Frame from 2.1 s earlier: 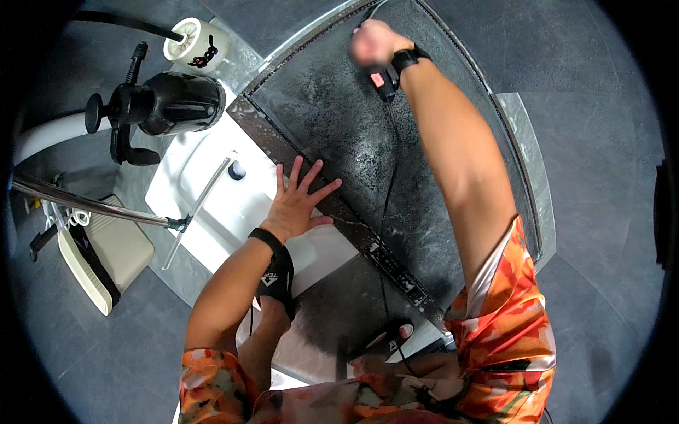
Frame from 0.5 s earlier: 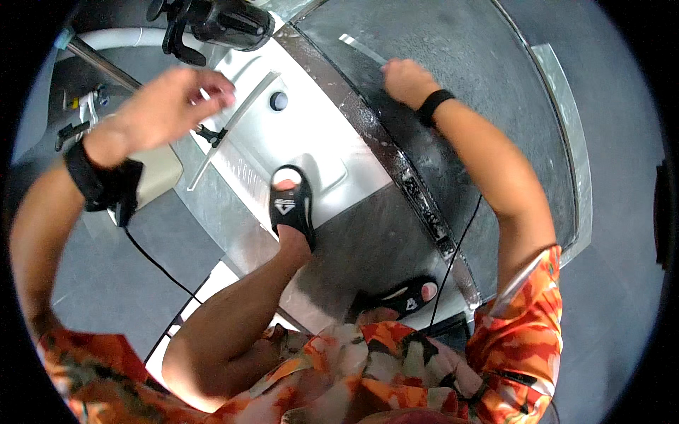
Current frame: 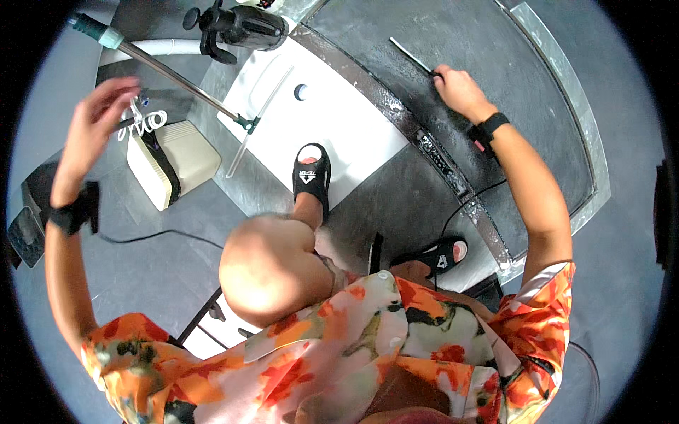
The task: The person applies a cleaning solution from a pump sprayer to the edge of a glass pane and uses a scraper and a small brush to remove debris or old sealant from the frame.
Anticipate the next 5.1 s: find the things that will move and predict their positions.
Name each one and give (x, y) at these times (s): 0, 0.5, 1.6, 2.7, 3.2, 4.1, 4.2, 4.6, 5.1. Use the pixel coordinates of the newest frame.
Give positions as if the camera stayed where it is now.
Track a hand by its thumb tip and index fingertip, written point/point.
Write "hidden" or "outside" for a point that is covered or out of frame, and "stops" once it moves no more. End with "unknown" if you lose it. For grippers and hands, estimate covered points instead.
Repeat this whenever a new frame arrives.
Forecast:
small narrow brush with black handle: (416, 59) (414, 28) (367, 26) outside (356, 25) (456, 12) (490, 6) (416, 77) (513, 34)
long-handled floor squeegee: (170, 74) (158, 62) (177, 34) stops
right hand: (438, 78)/(437, 73) (438, 46)/(436, 32) (390, 34)/(377, 27) outside (383, 30)/(366, 26) (471, 26)/(453, 7) (493, 10)/(495, 17) (436, 95)/(416, 71) (520, 47)/(519, 48)

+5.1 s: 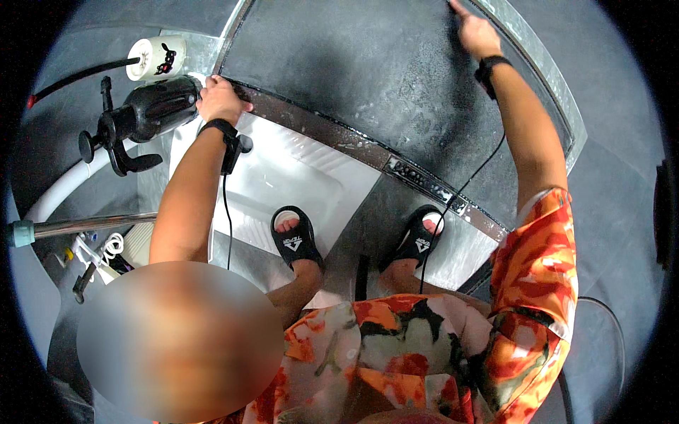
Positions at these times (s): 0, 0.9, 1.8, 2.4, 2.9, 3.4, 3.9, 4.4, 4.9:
small narrow brush with black handle: (452, 5) hidden hidden (451, 156) (476, 112) (495, 133) (465, 170) (538, 118) (535, 134)
left hand: (246, 109)/(216, 78) (326, 140)/(364, 93) (335, 137)/(354, 85) (329, 133)/(350, 80) (326, 131)/(345, 81) (379, 173)/(427, 151) (381, 173)/(427, 150) (381, 174)/(429, 153) (379, 170)/(425, 150)
right hand: (464, 19)/(462, 19) (494, 39)/(487, 30) (508, 61)/(506, 60) (477, 178)/(462, 156) (489, 138)/(480, 112) (506, 157)/(500, 133) (481, 200)/(472, 173) (537, 139)/(540, 118) (535, 143)/(536, 132)

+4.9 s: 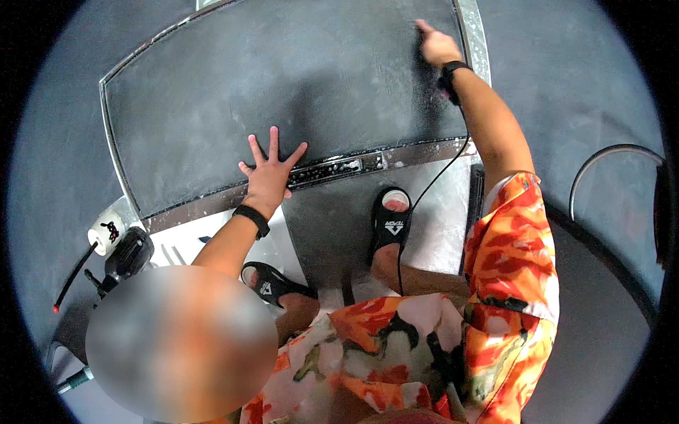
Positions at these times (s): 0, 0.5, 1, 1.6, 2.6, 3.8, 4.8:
small narrow brush with black handle: (419, 26) (393, 33) (353, 81) (380, 127) (474, 106) (166, 48) (180, 237)
right hand: (426, 34)/(419, 23) (416, 58)/(400, 38) (382, 112)/(362, 85) (405, 157)/(387, 130) (475, 133)/(475, 112) (179, 55)/(175, 46) (188, 229)/(184, 232)

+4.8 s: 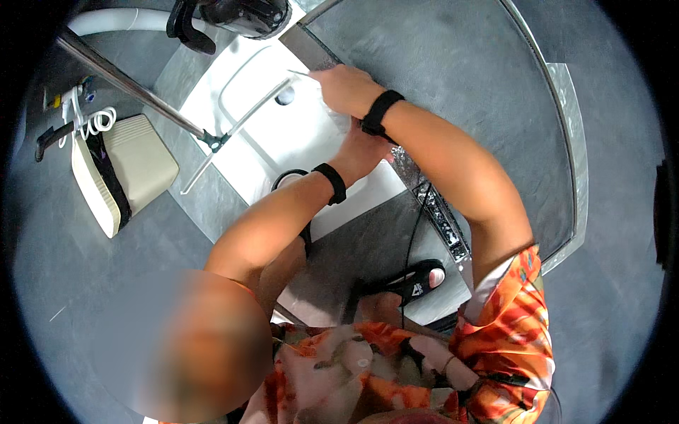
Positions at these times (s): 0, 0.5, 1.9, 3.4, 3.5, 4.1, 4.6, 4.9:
small narrow brush with black handle: (307, 74) (336, 37) (524, 159) (517, 77) (496, 66) (499, 49) (518, 31) (405, 14)
left hand: (392, 160)/(406, 137) (372, 131)/(380, 122) (374, 123)/(396, 105) (369, 125)/(384, 111) (370, 126)/(383, 112) (372, 129)/(384, 119) (375, 130)/(390, 117) (372, 128)/(389, 112)
right hand: (327, 85)/(311, 76) (361, 64)/(344, 39) (518, 181)/(520, 157) (520, 95)/(515, 74) (504, 99)/(497, 75) (500, 66)/(494, 44) (517, 42)/(512, 26) (425, 40)/(407, 20)

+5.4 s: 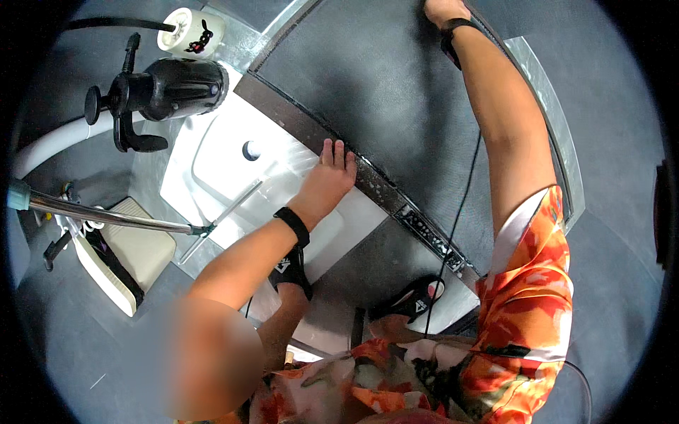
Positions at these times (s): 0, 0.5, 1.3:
small narrow brush with black handle: (398, 35) (461, 35) (472, 93)
left hand: (332, 174)/(342, 153) (329, 170)/(355, 143) (320, 175)/(336, 137)
right hand: outside (466, 62)/(459, 36) (479, 127)/(477, 101)

